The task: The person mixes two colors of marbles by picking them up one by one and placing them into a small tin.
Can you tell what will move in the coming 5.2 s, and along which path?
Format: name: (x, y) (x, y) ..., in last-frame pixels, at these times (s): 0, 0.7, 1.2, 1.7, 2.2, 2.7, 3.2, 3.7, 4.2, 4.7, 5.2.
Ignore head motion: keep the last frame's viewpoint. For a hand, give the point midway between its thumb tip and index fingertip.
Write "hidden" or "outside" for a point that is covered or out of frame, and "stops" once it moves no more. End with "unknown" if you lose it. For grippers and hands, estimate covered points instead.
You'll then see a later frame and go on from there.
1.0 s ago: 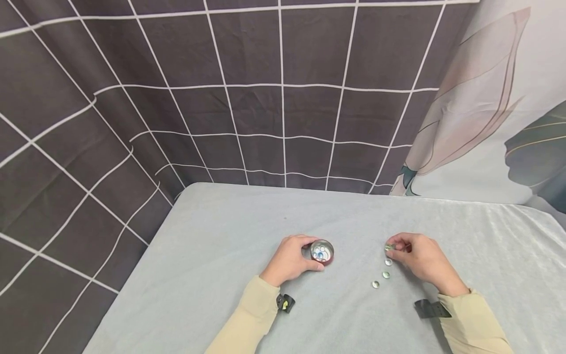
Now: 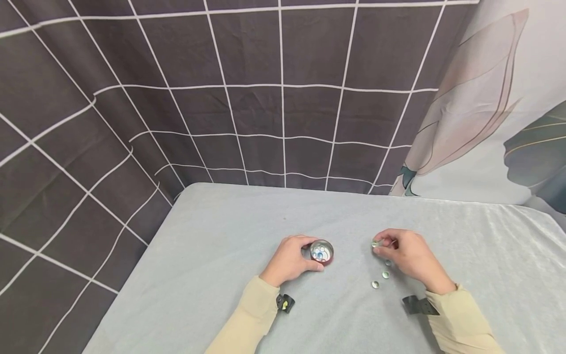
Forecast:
pale green glass marble: (375, 245) (363, 246) (355, 247) (346, 249) (340, 250) (335, 251) (330, 251) (330, 252) (329, 252) hidden hidden
right hand: (379, 248) (367, 249) (359, 250) (350, 253) (344, 254) (339, 254) (334, 255) (334, 256) (335, 256) (341, 256) (357, 252)

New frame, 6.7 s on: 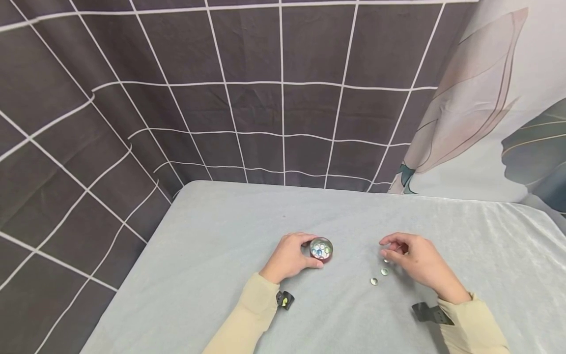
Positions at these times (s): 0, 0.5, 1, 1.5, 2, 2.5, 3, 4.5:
right hand: (385, 251) (388, 255) (389, 260) (390, 262) (390, 264) (390, 264) (390, 264) (384, 257)

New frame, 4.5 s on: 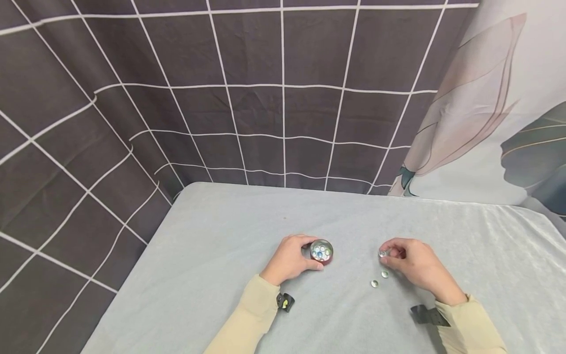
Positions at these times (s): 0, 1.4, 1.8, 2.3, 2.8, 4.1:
clear glass marble: (383, 255) (359, 251) (350, 252) (345, 252) (337, 250) (329, 251)
right hand: (385, 259) (362, 255) (354, 255) (347, 254) (341, 254) (331, 256)

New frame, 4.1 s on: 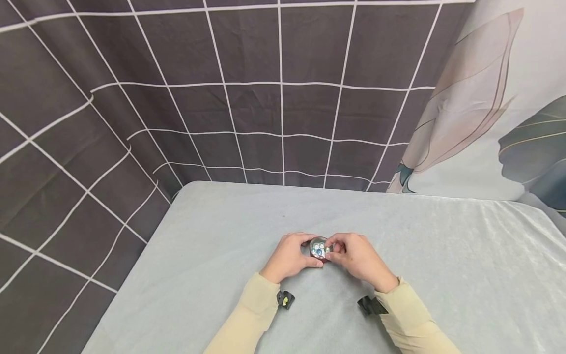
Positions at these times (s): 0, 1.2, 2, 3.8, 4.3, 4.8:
right hand: (330, 254) (333, 254) (347, 250) (381, 265) (387, 270) (388, 273)

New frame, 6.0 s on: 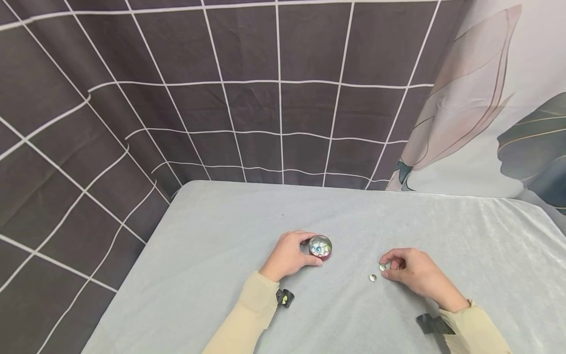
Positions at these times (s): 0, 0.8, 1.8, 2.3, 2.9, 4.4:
pale green glass marble: (383, 266) (378, 261) (367, 254) (359, 252) (348, 247) (326, 243)
right hand: (386, 272) (381, 267) (370, 257) (363, 256) (350, 250) (330, 246)

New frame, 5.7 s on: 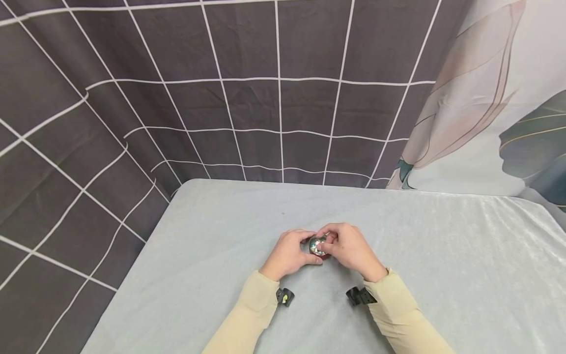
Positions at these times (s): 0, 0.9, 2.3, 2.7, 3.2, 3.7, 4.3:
right hand: (323, 243) (336, 241) (359, 255) (367, 261) (373, 270) (378, 278) (379, 280)

